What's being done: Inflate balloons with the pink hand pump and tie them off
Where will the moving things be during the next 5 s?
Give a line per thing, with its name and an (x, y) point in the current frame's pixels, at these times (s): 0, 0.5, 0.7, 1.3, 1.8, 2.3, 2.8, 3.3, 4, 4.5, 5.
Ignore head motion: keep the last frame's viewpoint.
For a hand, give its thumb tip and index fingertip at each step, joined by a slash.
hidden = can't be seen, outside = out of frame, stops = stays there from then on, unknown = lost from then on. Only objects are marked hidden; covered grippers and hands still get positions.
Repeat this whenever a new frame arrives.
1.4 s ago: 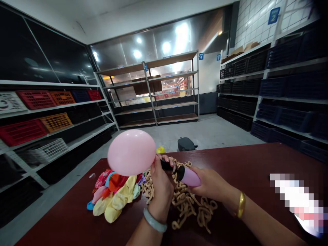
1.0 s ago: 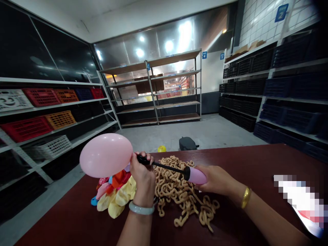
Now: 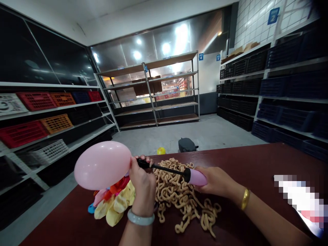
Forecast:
pink inflated balloon: (103, 165) (140, 159) (138, 156) (108, 163) (141, 161) (99, 164) (136, 158) (121, 156) (133, 157) (143, 155) (107, 159)
left hand: (135, 155)/(138, 159) (169, 161)/(173, 165) (165, 158)/(167, 162) (141, 156)/(143, 160) (171, 161)/(173, 164) (136, 155)/(137, 159) (166, 159)/(168, 162) (154, 155)/(157, 158) (162, 158)/(163, 160) (171, 159)/(173, 162) (140, 154)/(141, 157)
right hand: (199, 186)/(196, 176) (195, 189)/(193, 176) (194, 188)/(191, 175) (198, 187)/(196, 177) (195, 187)/(194, 174) (198, 188)/(195, 177) (198, 188)/(198, 177) (197, 190)/(193, 176) (203, 189)/(202, 178) (198, 188)/(195, 173) (201, 189)/(199, 178)

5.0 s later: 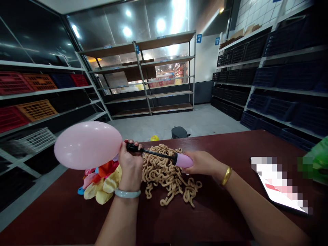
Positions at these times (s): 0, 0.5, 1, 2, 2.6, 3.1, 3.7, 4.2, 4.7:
pink inflated balloon: (89, 145) (131, 138) (97, 142) (130, 142) (121, 130) (155, 132) (155, 139) (139, 132) (139, 124)
pink hand pump: (183, 161) (183, 161) (181, 160) (183, 161) (202, 150) (217, 159) stops
left hand: (126, 140)/(127, 143) (159, 145)/(161, 148) (135, 140)/(135, 143) (162, 146)/(164, 148) (146, 142)/(147, 144) (176, 149)/(178, 143) (178, 150)/(176, 150) (152, 139)/(153, 145) (153, 144)/(151, 148)
right hand: (184, 171)/(184, 161) (183, 171)/(182, 160) (183, 172)/(181, 160) (180, 167)/(174, 153) (200, 154)/(197, 146) (182, 155)/(180, 151) (181, 156)/(179, 154) (184, 155)/(184, 155) (175, 149)/(175, 149)

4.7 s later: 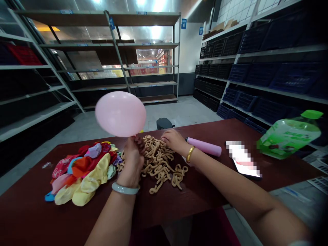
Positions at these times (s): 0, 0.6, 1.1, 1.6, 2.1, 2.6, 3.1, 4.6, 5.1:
pink inflated balloon: (120, 114) (120, 118) (122, 116) (129, 117) (133, 120) (136, 116) (128, 117) (142, 111) (132, 113)
tan balloon tie: hidden (155, 129) (145, 129) (140, 132) hidden hidden hidden (143, 137) (139, 136)
left hand: (138, 136)/(137, 141) (132, 132)/(133, 134) (134, 131)/(135, 133) (138, 133)/(138, 134) (141, 133)/(142, 135) (143, 134)/(143, 136) (140, 134)/(139, 137) (148, 137)/(142, 140) (142, 135)/(138, 138)
right hand: (162, 139)/(161, 140) (154, 118)/(156, 121) (150, 126)/(147, 124) (144, 131)/(143, 132) (147, 135)/(148, 136) (144, 135)/(144, 136) (140, 136)/(144, 137) (143, 135)/(137, 142) (146, 131)/(147, 133)

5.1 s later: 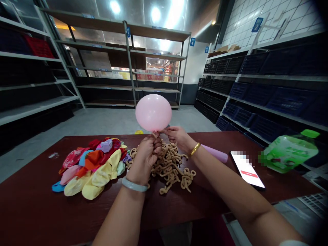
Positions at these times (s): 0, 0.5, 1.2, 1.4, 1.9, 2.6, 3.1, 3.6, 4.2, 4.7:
pink inflated balloon: (153, 113) (171, 117) (168, 123) (167, 122) (167, 121) (171, 117) (169, 117) (168, 116) (166, 119) (170, 115)
tan balloon tie: (156, 135) (162, 138) (169, 140) stops
left hand: (160, 134)/(156, 137) (164, 135)/(165, 136) (170, 141)/(173, 142) (171, 140)/(174, 139) stops
right hand: (163, 131)/(162, 133) (169, 141)/(165, 143) (172, 138)/(171, 140) (174, 137)/(173, 138) (176, 136)/(175, 138) (178, 137)/(176, 135) (175, 138)/(174, 138) (177, 137)/(176, 137) (176, 138)/(176, 138) (177, 138)/(176, 140)

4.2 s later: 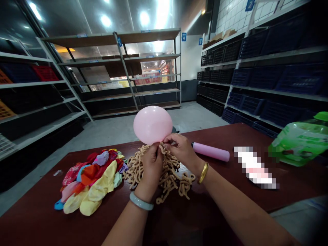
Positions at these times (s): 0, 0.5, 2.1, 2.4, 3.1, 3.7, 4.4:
pink inflated balloon: (153, 125) (155, 120) (155, 120) (156, 123) (156, 116) hidden hidden
tan balloon tie: (161, 147) (160, 146) (170, 144) (174, 143) hidden hidden hidden
yellow uninflated balloon: (105, 181) (105, 181) (105, 181) (105, 181) (105, 181) (105, 181) (121, 154)
left hand: (160, 148)/(164, 144) (161, 146)/(163, 143) (167, 147)/(170, 146) (171, 146)/(174, 147) (157, 144)/(157, 141) (144, 145)/(146, 140) (135, 146)/(133, 139)
right hand: (164, 144)/(165, 143) (164, 144)/(164, 146) (170, 135)/(170, 140) (173, 132)/(173, 137) (161, 127)/(161, 130) unknown

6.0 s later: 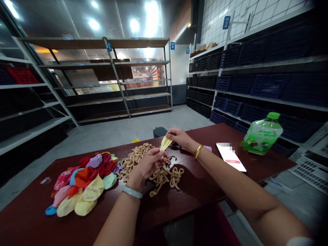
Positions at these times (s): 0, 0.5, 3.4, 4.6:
yellow uninflated balloon: (165, 143) (167, 148) (159, 160) (159, 160)
left hand: (164, 152)/(166, 155) (167, 154)/(168, 158) (104, 179)/(124, 162) (128, 132)/(141, 146)
right hand: (166, 136)/(167, 138) (168, 143)/(170, 145) (174, 169)/(166, 164) (159, 148)/(165, 150)

